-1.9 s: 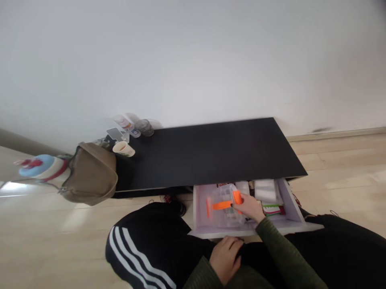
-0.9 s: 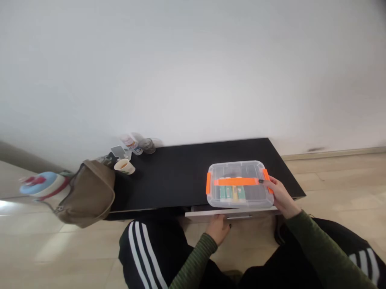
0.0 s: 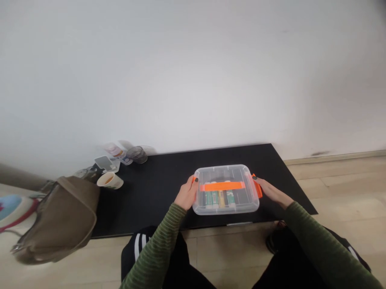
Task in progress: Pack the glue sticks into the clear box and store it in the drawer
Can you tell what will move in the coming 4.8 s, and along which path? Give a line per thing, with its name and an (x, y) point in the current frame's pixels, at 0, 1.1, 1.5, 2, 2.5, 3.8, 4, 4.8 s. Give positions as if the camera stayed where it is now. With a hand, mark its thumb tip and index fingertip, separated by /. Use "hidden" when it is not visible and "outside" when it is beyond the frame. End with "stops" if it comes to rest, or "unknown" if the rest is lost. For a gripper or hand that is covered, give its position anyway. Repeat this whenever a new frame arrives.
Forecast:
clear plastic box with orange latches: (226, 193) (224, 194) (220, 186) (215, 181) (200, 172) (202, 167) (201, 168) (190, 172)
clear lid with orange handle: (225, 187) (224, 190) (223, 181) (249, 169) (256, 162) stops
yellow glue stick: (221, 198) (220, 193) (219, 191) (216, 185) (205, 173) (183, 177) stops
green glue stick: (209, 198) (206, 192) (202, 193) (202, 188) (197, 178) hidden hidden (226, 206)
green glue stick: (215, 198) (215, 193) (219, 191) (214, 187) (203, 175) hidden hidden (228, 197)
green glue stick: (230, 197) (233, 194) (228, 190) (222, 182) (210, 170) (198, 171) stops
yellow glue cap: hidden (224, 182) (217, 177) (211, 173) (205, 169) hidden hidden (186, 175)
white glue cap: hidden hidden hidden hidden (195, 173) hidden hidden (209, 202)
white glue cap: hidden hidden hidden hidden (200, 170) hidden hidden (209, 191)
white glue cap: hidden hidden hidden hidden (208, 166) (194, 167) stops
left hand: (197, 179)/(200, 176) (191, 177)/(197, 177) (188, 176)/(195, 176) (182, 174)/(189, 175) (169, 176)/(172, 175) (201, 193)/(199, 198) (200, 193)/(197, 196) (206, 192)/(209, 191)
right hand: (251, 178)/(249, 186) (245, 173)/(240, 166) (241, 171)/(242, 161) (278, 161)/(282, 150) (266, 176)/(260, 176) unknown

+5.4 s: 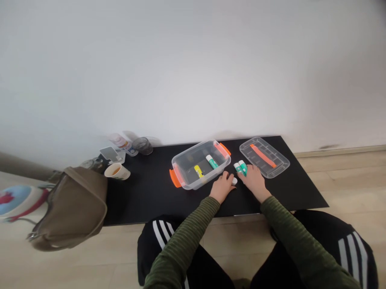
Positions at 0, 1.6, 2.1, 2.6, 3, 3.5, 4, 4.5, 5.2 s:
yellow glue stick: (199, 172) (186, 179) (189, 172) (234, 195) (246, 199) (257, 188) (253, 170) (247, 171) (249, 174)
green glue stick: (212, 162) (199, 175) (190, 166) (236, 186) (246, 192) (256, 181) (255, 164) stops
yellow glue cap: (197, 168) (186, 174) (188, 172) (214, 185) (239, 197) (224, 189) (225, 184) (226, 181) (227, 182)
white glue cap: (209, 158) hidden (187, 167) (228, 181) (236, 187) (219, 180) (231, 183) (226, 175) (226, 174)
left hand: (233, 188)/(232, 178) (230, 199)/(224, 188) (226, 193)/(223, 184) unknown
right hand: (240, 173)/(246, 169) (192, 176)/(203, 170) (198, 177)/(199, 168) (238, 197)/(237, 185) (248, 202)/(246, 192) (256, 192)/(255, 183) (250, 169)/(256, 163) (251, 173)/(250, 169) (252, 183)/(246, 178)

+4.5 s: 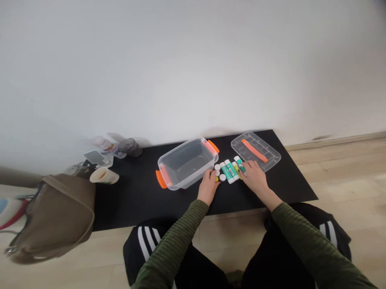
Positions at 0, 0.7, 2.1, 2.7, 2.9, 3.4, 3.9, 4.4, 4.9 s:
yellow glue stick: (237, 169) (239, 172) (239, 171) (237, 169) (237, 169) (238, 167) (226, 185) stops
left hand: (218, 183)/(218, 173) (192, 175)/(191, 171) (218, 178)/(213, 190) (217, 182)/(217, 181) (217, 183)/(216, 181) (216, 180)/(214, 175) (214, 177)/(217, 174) (217, 179)/(217, 175) (217, 179)/(217, 174)
right hand: (242, 170)/(241, 166) (241, 180)/(236, 176) (253, 159)/(253, 176) (240, 171)/(242, 173) (240, 171)/(242, 173) (241, 171)/(243, 172) (231, 188)/(232, 187) (232, 187)/(228, 182) (231, 188)/(226, 183)

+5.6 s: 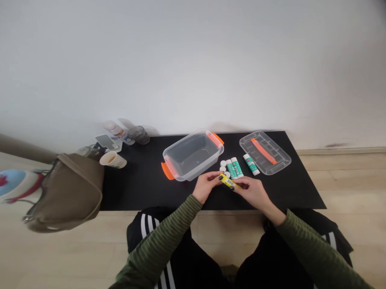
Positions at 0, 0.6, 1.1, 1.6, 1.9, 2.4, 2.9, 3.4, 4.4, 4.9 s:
yellow glue stick: (229, 182) (217, 177) (219, 174) (219, 169) stops
green glue stick: (251, 165) (251, 165) (251, 165) (251, 162) (247, 164) (245, 167) (236, 181) (236, 181) (234, 184) (228, 184)
yellow glue cap: (223, 178) (215, 169) (216, 167) stops
white glue cap: (227, 174) (227, 174) (227, 174) (227, 175) (227, 176) (223, 171) (221, 171) (223, 173) (223, 175) (219, 172)
left hand: (223, 177)/(223, 173) (219, 177)/(214, 168) (218, 173)/(217, 167) (227, 181)/(228, 175) (227, 181)/(227, 176) (224, 173)/(221, 169) (220, 171)/(221, 168) (223, 174)/(222, 169) (224, 177)/(224, 172) (226, 180)/(219, 170)
right hand: (233, 187)/(231, 182) (236, 182)/(232, 180) (252, 174)/(247, 172) (253, 168)/(251, 164) (249, 171)/(250, 168) (246, 174)/(247, 170) (241, 187)/(237, 178) (241, 186)/(238, 178) (238, 190)/(235, 183) (232, 187)/(229, 187)

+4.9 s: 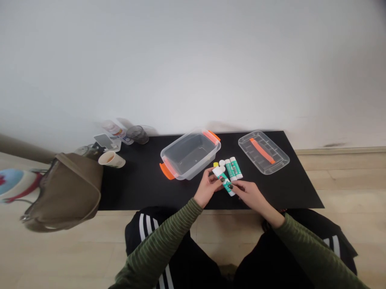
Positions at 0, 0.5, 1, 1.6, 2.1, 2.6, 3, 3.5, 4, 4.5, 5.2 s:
green glue stick: (236, 168) (236, 168) (235, 167) (237, 167) (240, 168) (235, 178) (236, 178) (235, 177) (233, 181) (229, 182) (206, 183)
green glue stick: (226, 183) (209, 176) (211, 173) stops
white glue cap: (218, 172) (209, 168) (211, 165) hidden hidden (210, 166) stops
white glue cap: (222, 169) (222, 169) (222, 169) (222, 170) (221, 165) (219, 168) (221, 170) (221, 171) (221, 173) (220, 171) (205, 173)
left hand: (224, 180)/(218, 170) (211, 176)/(207, 168) (216, 173)/(215, 170) (223, 174)/(222, 169) (221, 168)/(218, 165) (216, 169)/(217, 167) (219, 171)/(218, 167) (219, 172)/(219, 168) (220, 174)/(220, 169) (222, 175)/(221, 167) (209, 180)/(205, 169)
right hand: (231, 186)/(227, 186) (241, 175)/(238, 172) (239, 172)/(239, 168) (240, 174)/(240, 169) (242, 176)/(241, 171) (238, 184)/(234, 175) (240, 183)/(234, 175) (240, 184)/(237, 176) (237, 187)/(235, 179) (234, 187)/(230, 183) (234, 177)/(231, 176)

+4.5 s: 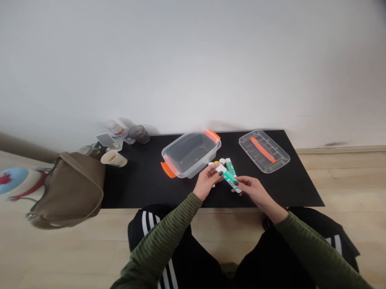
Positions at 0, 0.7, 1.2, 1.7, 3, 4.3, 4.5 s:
green glue stick: (230, 167) (230, 167) (230, 168) (237, 169) (242, 183) (238, 184) (236, 186)
green glue stick: (230, 180) (207, 182) (206, 178) hidden (206, 171) stops
white glue cap: (222, 161) (222, 161) (222, 161) (225, 161) (224, 166) (225, 174) (225, 175)
white glue cap: (221, 169) (206, 171) (207, 168) hidden (206, 167) stops
left hand: (223, 174)/(222, 166) (211, 178)/(206, 168) (210, 175)/(206, 168) (222, 170)/(224, 163) (222, 166)/(224, 163) (225, 176)/(225, 169) (225, 176)/(226, 170)
right hand: (235, 185)/(231, 181) (235, 175)/(232, 174) (232, 172)/(233, 167) (237, 175)/(237, 168) (239, 187)/(235, 175) (239, 188)/(235, 179) (238, 190)/(234, 181)

